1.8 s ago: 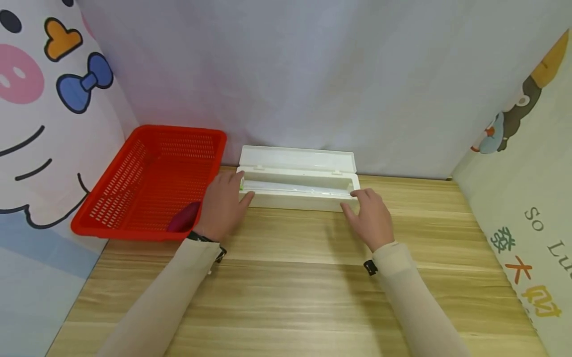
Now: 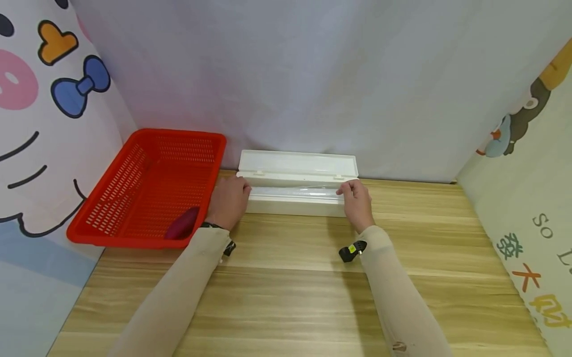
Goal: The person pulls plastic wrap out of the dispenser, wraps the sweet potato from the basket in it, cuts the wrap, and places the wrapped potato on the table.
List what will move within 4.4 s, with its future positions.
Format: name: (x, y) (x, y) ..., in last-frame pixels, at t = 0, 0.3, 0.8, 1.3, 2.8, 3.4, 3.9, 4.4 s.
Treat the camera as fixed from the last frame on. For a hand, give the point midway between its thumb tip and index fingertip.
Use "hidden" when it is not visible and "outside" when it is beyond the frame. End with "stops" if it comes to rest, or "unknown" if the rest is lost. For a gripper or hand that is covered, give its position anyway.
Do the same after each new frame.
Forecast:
left hand: (248, 187) (248, 183) (252, 180) (254, 185) (252, 180) (252, 178) stops
right hand: (336, 186) (334, 193) (337, 187) (338, 184) (347, 180) stops

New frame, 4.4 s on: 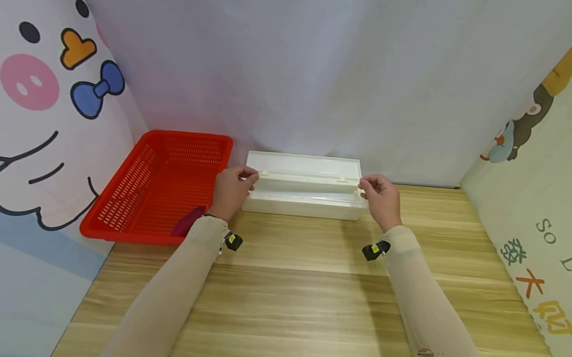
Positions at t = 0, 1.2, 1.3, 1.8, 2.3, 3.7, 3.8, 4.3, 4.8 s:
left hand: (257, 176) (255, 174) (255, 175) (254, 172) (254, 171) (254, 164) stops
right hand: (353, 180) (354, 180) (354, 180) (355, 179) (355, 177) (356, 172) stops

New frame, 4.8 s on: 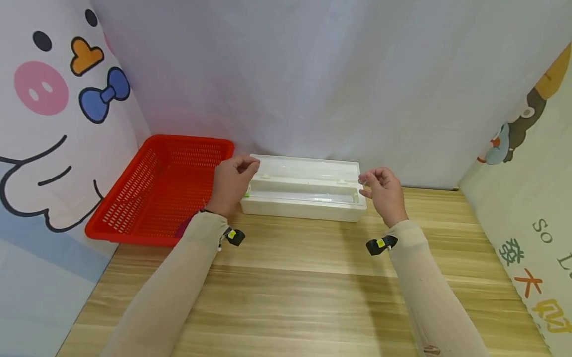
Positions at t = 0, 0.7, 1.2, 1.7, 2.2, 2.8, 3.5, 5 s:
left hand: (257, 164) (255, 165) (255, 166) (256, 163) (256, 163) (256, 161) (256, 160) (255, 152)
right hand: (359, 175) (356, 175) (357, 174) (359, 172) (361, 170) (362, 168) (364, 167) (367, 161)

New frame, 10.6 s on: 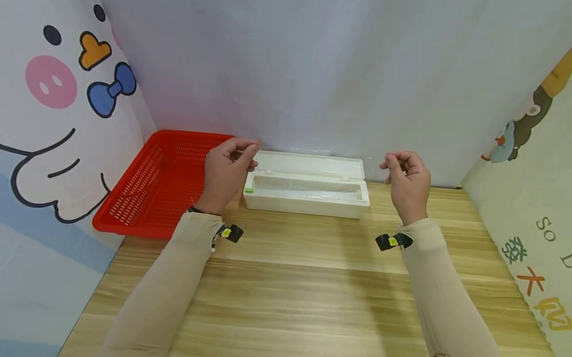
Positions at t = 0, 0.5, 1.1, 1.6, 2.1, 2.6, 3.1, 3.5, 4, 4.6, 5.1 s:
clear plastic wrap: (316, 174) (315, 171) (315, 175) (315, 179) (315, 183) (315, 191) (315, 200) (314, 207) (313, 216) (310, 229) (308, 236)
left hand: (257, 148) (256, 144) (255, 151) (255, 160) (253, 166) (252, 175) (251, 188) (249, 202) (248, 223) (249, 247) (250, 263)
right hand: (378, 156) (380, 151) (380, 158) (382, 165) (382, 172) (383, 183) (381, 198) (380, 208) (376, 222) (369, 244) (359, 259)

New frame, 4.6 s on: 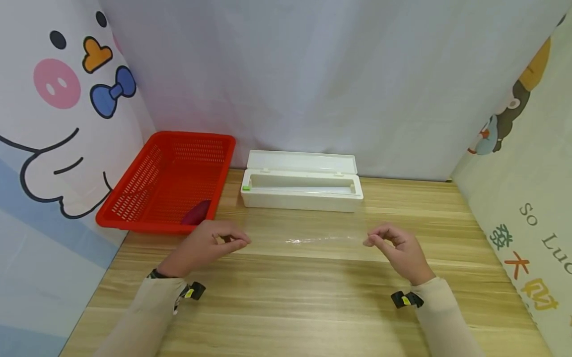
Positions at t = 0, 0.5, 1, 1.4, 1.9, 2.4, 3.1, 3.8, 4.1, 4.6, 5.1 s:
clear plastic wrap: (305, 220) (304, 228) (303, 230) stops
left hand: (247, 239) (248, 254) (252, 262) (253, 263) (255, 261) (258, 258) (259, 264) (259, 263) (261, 255) (259, 256) (256, 252)
right hand: (362, 233) (353, 249) (348, 262) (346, 265) (340, 265) (339, 268) (339, 268) (340, 268) (342, 265) (342, 263) (343, 258)

